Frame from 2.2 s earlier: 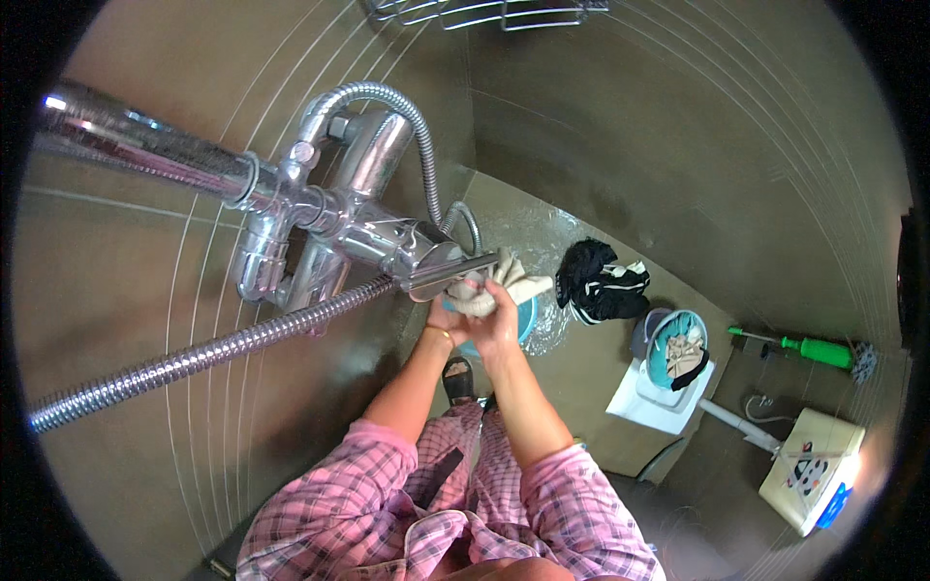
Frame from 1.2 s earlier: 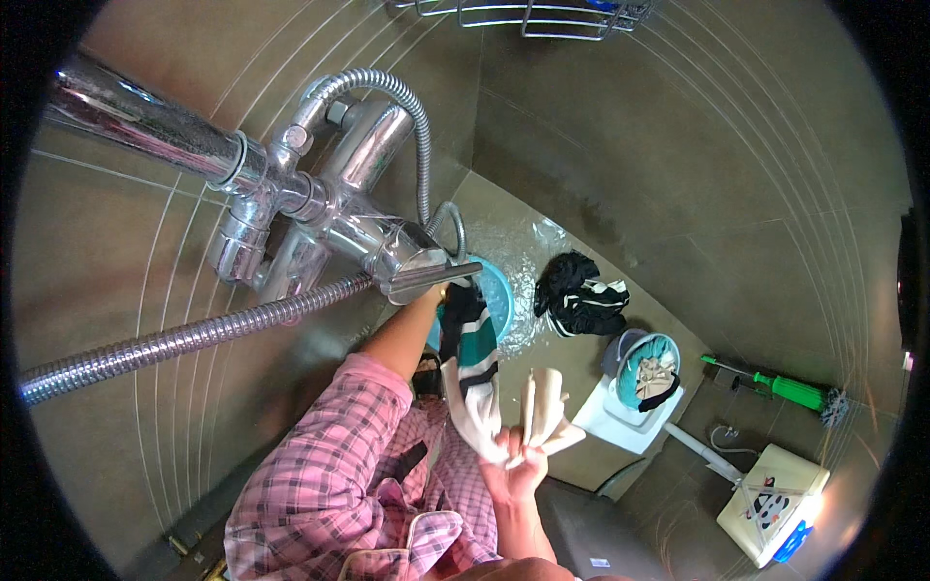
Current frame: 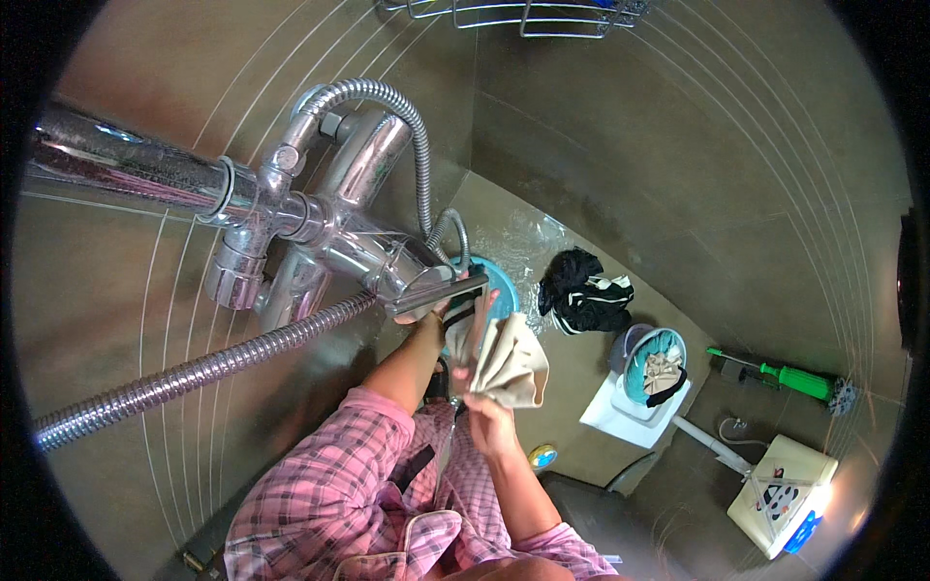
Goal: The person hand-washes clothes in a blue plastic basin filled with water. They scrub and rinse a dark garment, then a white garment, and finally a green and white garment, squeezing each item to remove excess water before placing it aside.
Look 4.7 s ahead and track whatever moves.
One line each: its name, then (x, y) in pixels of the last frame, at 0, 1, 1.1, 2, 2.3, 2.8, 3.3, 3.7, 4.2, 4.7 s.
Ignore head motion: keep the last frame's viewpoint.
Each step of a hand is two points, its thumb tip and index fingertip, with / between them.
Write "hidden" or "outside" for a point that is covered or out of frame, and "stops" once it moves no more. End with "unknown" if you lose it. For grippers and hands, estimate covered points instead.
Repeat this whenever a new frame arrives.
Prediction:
green, white and black striped garment: (494, 350) (476, 306) (469, 311) (456, 319) (468, 285) (475, 258) (457, 290) (459, 289) (439, 324) (465, 299)
left hand: (459, 271)/(488, 285) (468, 289)/(481, 289) (462, 300)/(471, 301) (444, 292)/(461, 304) (428, 278)/(453, 273) (452, 239)/(476, 239) (433, 288)/(468, 281) (436, 278)/(478, 273) (435, 345)/(443, 335) (448, 331)/(436, 297)
right hand: (469, 401)/(469, 370) (483, 270)/(477, 282) (470, 282)/(478, 277) (441, 283)/(447, 274) (424, 276)/(432, 256) (500, 336)/(506, 325) (486, 324)/(471, 321) (496, 310)/(466, 300) (489, 302)/(449, 276) (482, 256)/(465, 258)

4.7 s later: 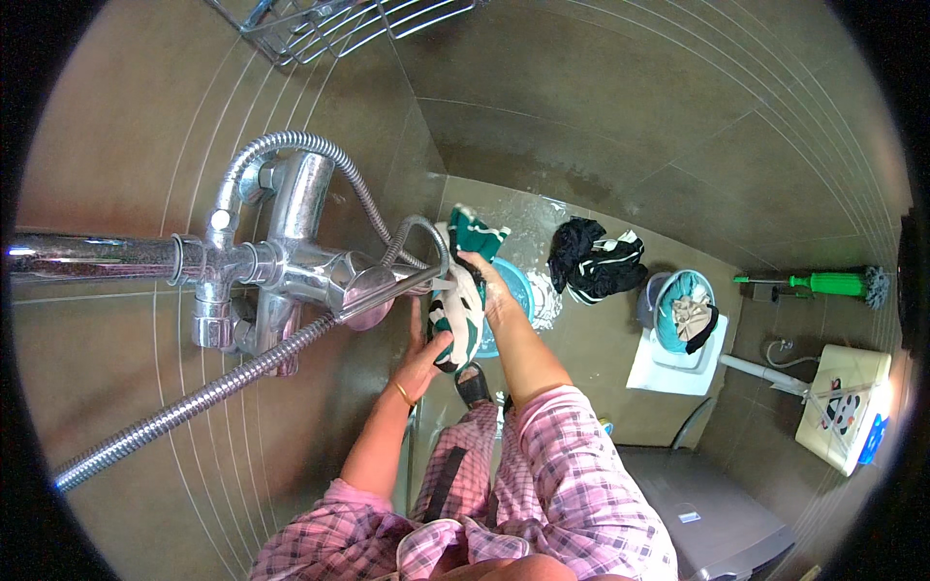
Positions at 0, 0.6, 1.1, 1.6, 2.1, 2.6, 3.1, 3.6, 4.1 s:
green, white and black striped garment: (459, 298) (440, 297) (471, 271) (494, 284) (432, 304) (472, 277) (486, 284) (427, 297) (474, 276)
left hand: (446, 332)/(431, 303) (446, 343)/(425, 290) (421, 267)/(454, 268) (474, 275)/(462, 253) (436, 337)/(405, 308) (425, 294)/(439, 284) (490, 306)/(475, 269) (397, 326)/(380, 304) (408, 331)/(411, 319)
right hand: (466, 252)/(451, 259) (431, 266)/(418, 273) (478, 264)/(472, 259) (532, 268)/(510, 263) (443, 265)/(424, 268) (492, 255)/(484, 254) (504, 271)/(487, 265) (442, 257)/(423, 262) (501, 262)/(488, 259)

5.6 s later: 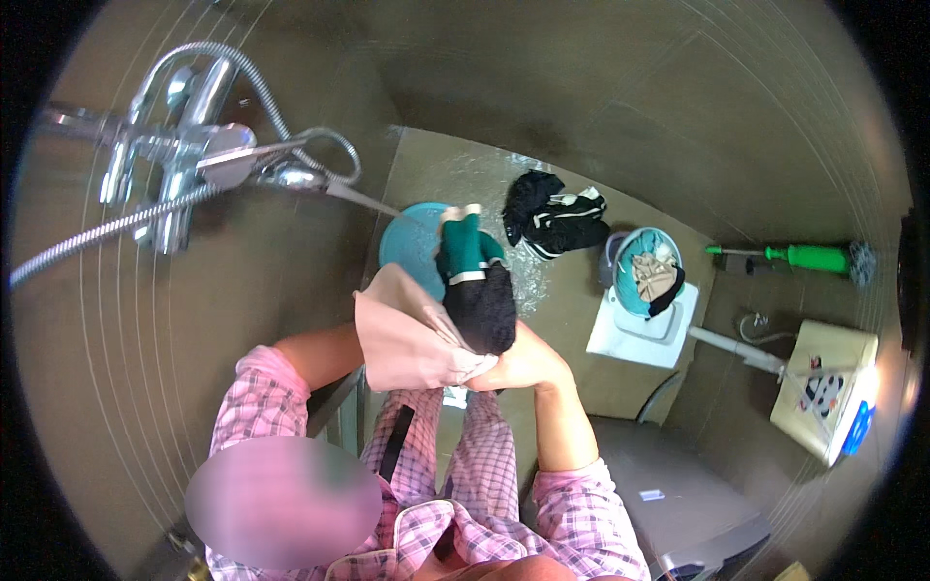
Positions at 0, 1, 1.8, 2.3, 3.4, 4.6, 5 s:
green, white and black striped garment: (453, 312) (488, 291) (540, 303) (504, 317) (512, 316) (493, 311) (493, 324)
left hand: (443, 298)/(479, 344) (506, 404)/(516, 402) (528, 343)/(536, 343) (512, 371)/(517, 367) (517, 365)/(520, 361) (482, 300)/(512, 300) (481, 315)/(513, 319)
right hand: (467, 384)/(451, 311) (483, 263)/(468, 281) (546, 291)/(529, 293) (502, 320)/(496, 324) (505, 319)/(507, 318) (543, 285)/(523, 269) (534, 297)/(528, 285)

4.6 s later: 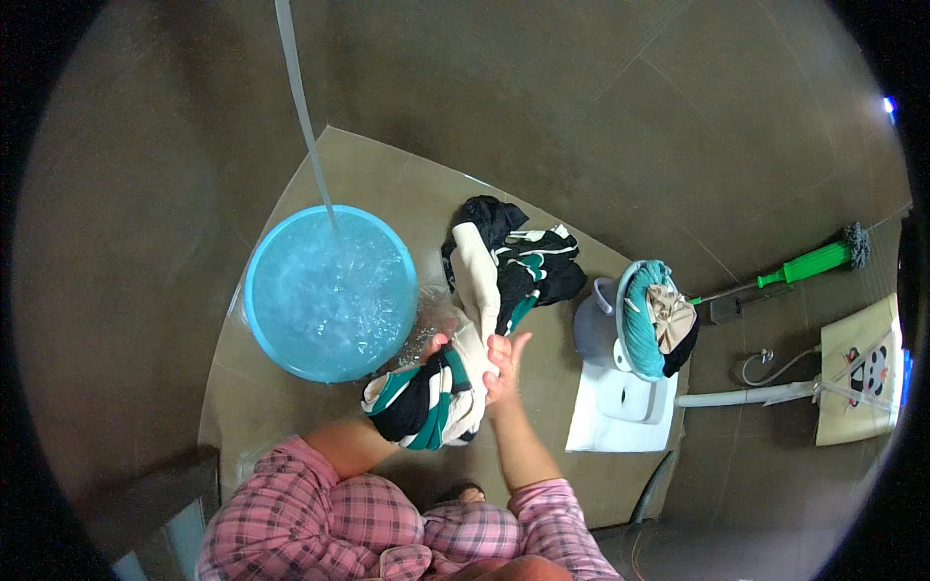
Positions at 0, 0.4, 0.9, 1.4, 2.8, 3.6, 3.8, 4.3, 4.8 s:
green, white and black striped garment: (448, 370) (467, 381) (476, 402) (450, 424) (476, 454) (461, 429) (448, 422) (440, 439) (448, 453)
left hand: (432, 331)/(498, 332) (438, 357)/(511, 366) (494, 392)/(490, 387) (482, 396)/(501, 398) (489, 415)/(485, 406) (474, 378)/(520, 405) (473, 378)/(519, 400) (489, 414)/(507, 431) (504, 432)/(506, 438)
right hand: (535, 323)/(495, 300) (569, 299)/(545, 284) (456, 349)/(465, 335) (460, 358)/(462, 325) (448, 379)/(459, 373) (579, 367)/(523, 345) (560, 376)/(514, 351) (497, 399)/(501, 372) (478, 378)/(477, 376)

